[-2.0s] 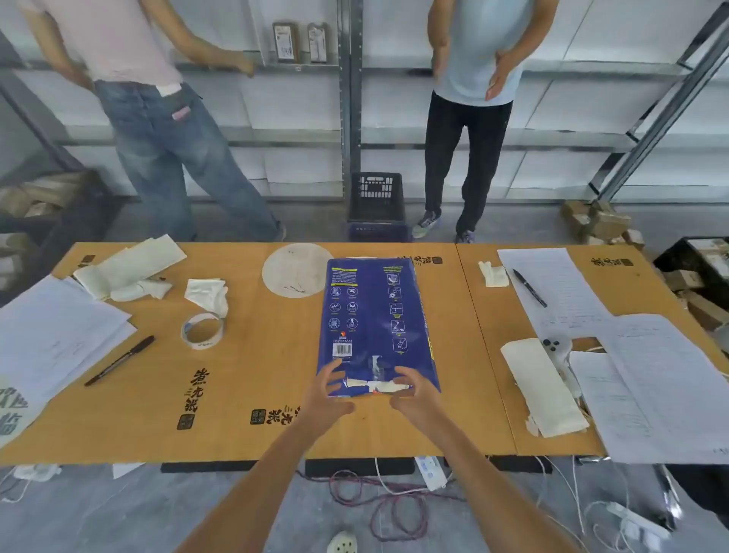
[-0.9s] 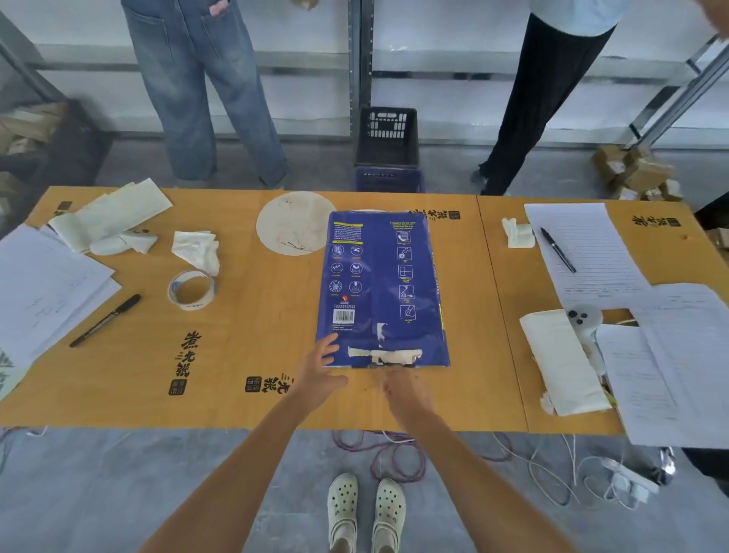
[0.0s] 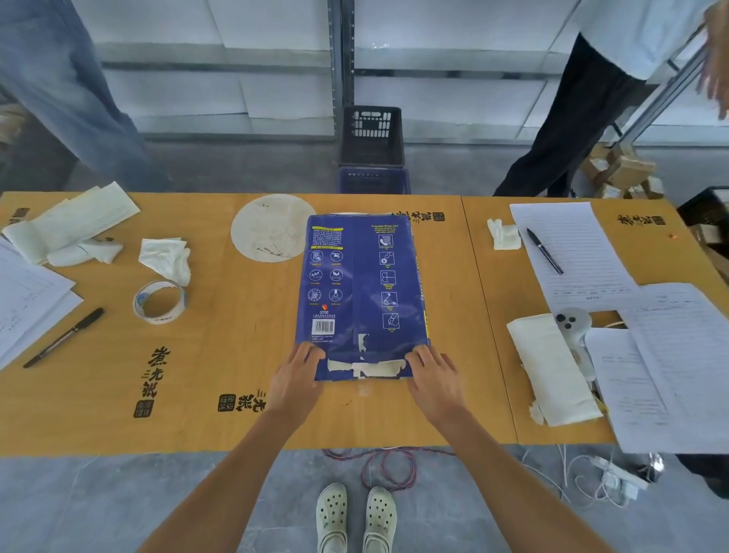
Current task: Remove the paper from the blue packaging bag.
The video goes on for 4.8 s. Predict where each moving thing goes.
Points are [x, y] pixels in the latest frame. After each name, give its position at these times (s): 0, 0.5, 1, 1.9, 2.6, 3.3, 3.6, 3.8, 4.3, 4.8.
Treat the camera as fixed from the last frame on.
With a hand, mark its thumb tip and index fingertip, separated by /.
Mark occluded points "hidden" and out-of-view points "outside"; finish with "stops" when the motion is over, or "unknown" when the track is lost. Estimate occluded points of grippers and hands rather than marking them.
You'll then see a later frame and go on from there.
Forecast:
stack of blank white paper: hidden [362, 326] [362, 326] [362, 326] [362, 326] [359, 327] [360, 342] [361, 344] [364, 344] [366, 357]
left hand: [320, 373]/[322, 353] [287, 355]/[298, 358] [279, 348]/[289, 342] [312, 354]/[313, 347] [315, 354]/[315, 349] [300, 362]/[305, 369] [310, 387]/[310, 391] [301, 381]/[307, 372] [307, 389]/[297, 376] [313, 383]/[317, 379]
right hand: [413, 397]/[408, 375] [444, 349]/[437, 353] [446, 346]/[441, 349] [407, 354]/[403, 352] [414, 383]/[419, 368] [450, 387]/[429, 378] [447, 403]/[427, 405] [410, 405]/[420, 399] [429, 385]/[434, 378] [418, 383]/[417, 382]

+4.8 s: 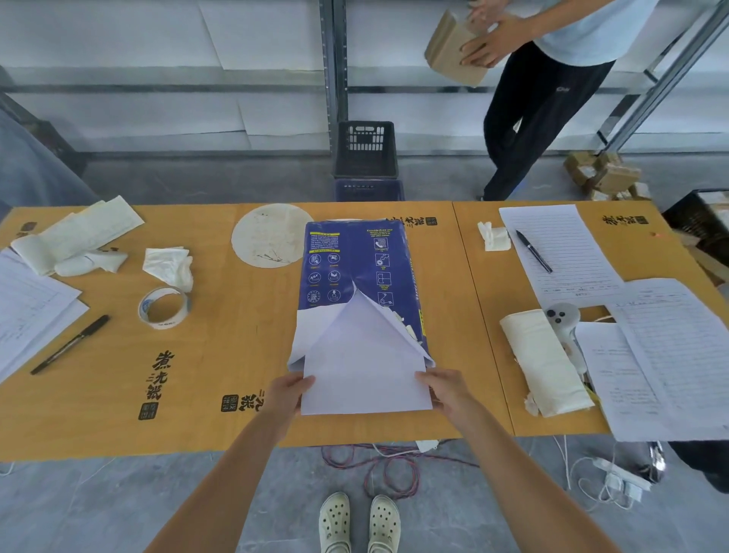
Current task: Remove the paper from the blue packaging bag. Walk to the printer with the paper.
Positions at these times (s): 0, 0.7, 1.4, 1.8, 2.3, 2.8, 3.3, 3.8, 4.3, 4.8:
stack of blank white paper: [364, 356] [367, 410] [375, 546] outside outside outside hidden hidden hidden hidden
left hand: [313, 380]/[318, 378] [302, 506]/[303, 467] outside outside unknown
right hand: [415, 378]/[414, 377] [429, 448]/[422, 425] outside outside outside outside unknown

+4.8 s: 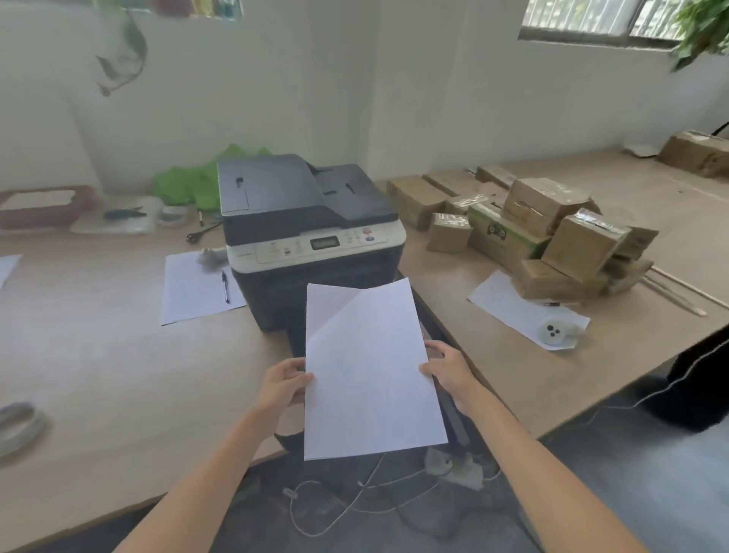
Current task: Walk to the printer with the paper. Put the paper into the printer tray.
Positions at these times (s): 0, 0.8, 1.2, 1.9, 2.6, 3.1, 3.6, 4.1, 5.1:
stack of blank white paper: [368, 367] [250, 293] [217, 348] [190, 354] [191, 347] [200, 344] [263, 257] [365, 332] [364, 355]
left hand: [312, 373]/[315, 363] [212, 316]/[211, 292] [181, 377]/[187, 359] [113, 355]/[138, 339] [119, 372]/[121, 362] [133, 368]/[130, 360] [250, 295]/[242, 283] [339, 336]/[336, 324] [321, 368]/[320, 358]
right hand: [422, 372]/[417, 346] [306, 301]/[300, 288] [262, 338]/[253, 330] [240, 300]/[235, 288] [244, 317]/[252, 327] [254, 314]/[254, 320] [319, 281]/[316, 275] [415, 326]/[406, 322] [407, 346]/[400, 341]

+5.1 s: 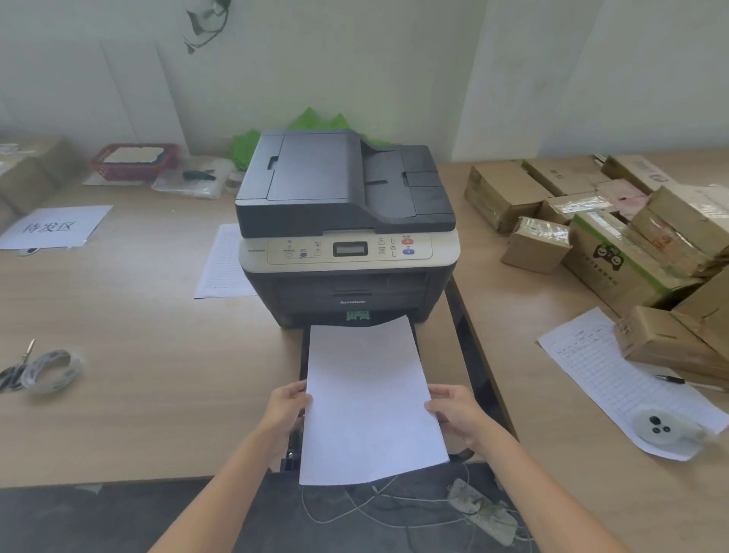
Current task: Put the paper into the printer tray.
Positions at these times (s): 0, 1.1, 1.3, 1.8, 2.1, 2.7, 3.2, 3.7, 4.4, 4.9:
stack of blank white paper: [368, 399] [363, 370] stops
left hand: [310, 403]/[316, 387] [311, 371]/[312, 358] [310, 371]/[312, 358] [305, 371]/[306, 358] [302, 378]/[304, 365] [295, 393]/[303, 387] [296, 407]/[304, 396] [292, 403]/[301, 393] [276, 389]/[302, 391] [282, 385]/[306, 393]
right hand: [423, 405]/[420, 391] [412, 377]/[410, 371] [411, 376]/[411, 373] [423, 375]/[423, 379] [418, 397]/[415, 394] [413, 404]/[406, 405] [410, 427]/[410, 419] [435, 393]/[431, 390] [450, 383]/[426, 395] [441, 386]/[421, 395]

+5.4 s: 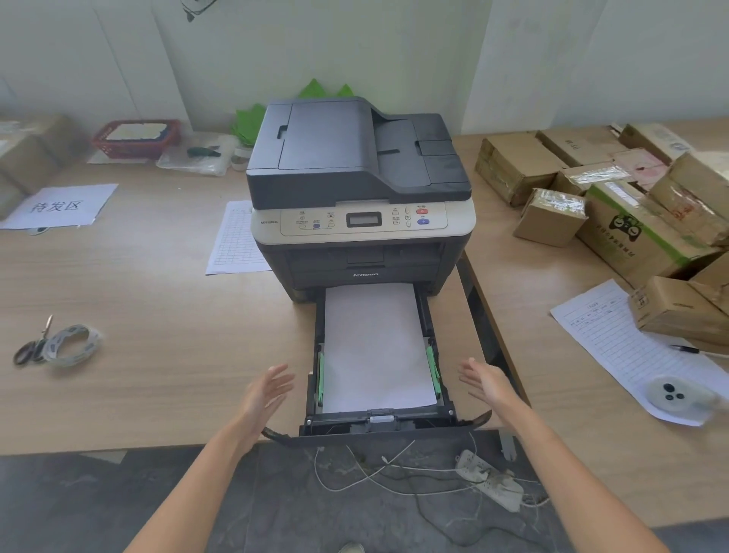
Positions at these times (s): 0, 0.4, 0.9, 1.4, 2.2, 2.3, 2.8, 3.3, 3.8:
black printer paper tray: [376, 364] [376, 365] [375, 352] [371, 320] [366, 294] stops
left hand: [274, 369]/[288, 367] [260, 429]/[272, 416] [264, 412]/[276, 398] [275, 357]/[273, 343] [286, 285]/[291, 279] [288, 279]/[292, 276] [284, 290]/[292, 280] [332, 326]/[318, 296] [353, 399]/[340, 328]
right hand: [467, 361]/[458, 364] [491, 433]/[479, 414] [478, 410]/[476, 393] [471, 341]/[464, 337] [452, 272]/[440, 268] [450, 263]/[439, 260] [455, 272]/[445, 272] [417, 322]/[425, 293] [406, 393]/[407, 326]

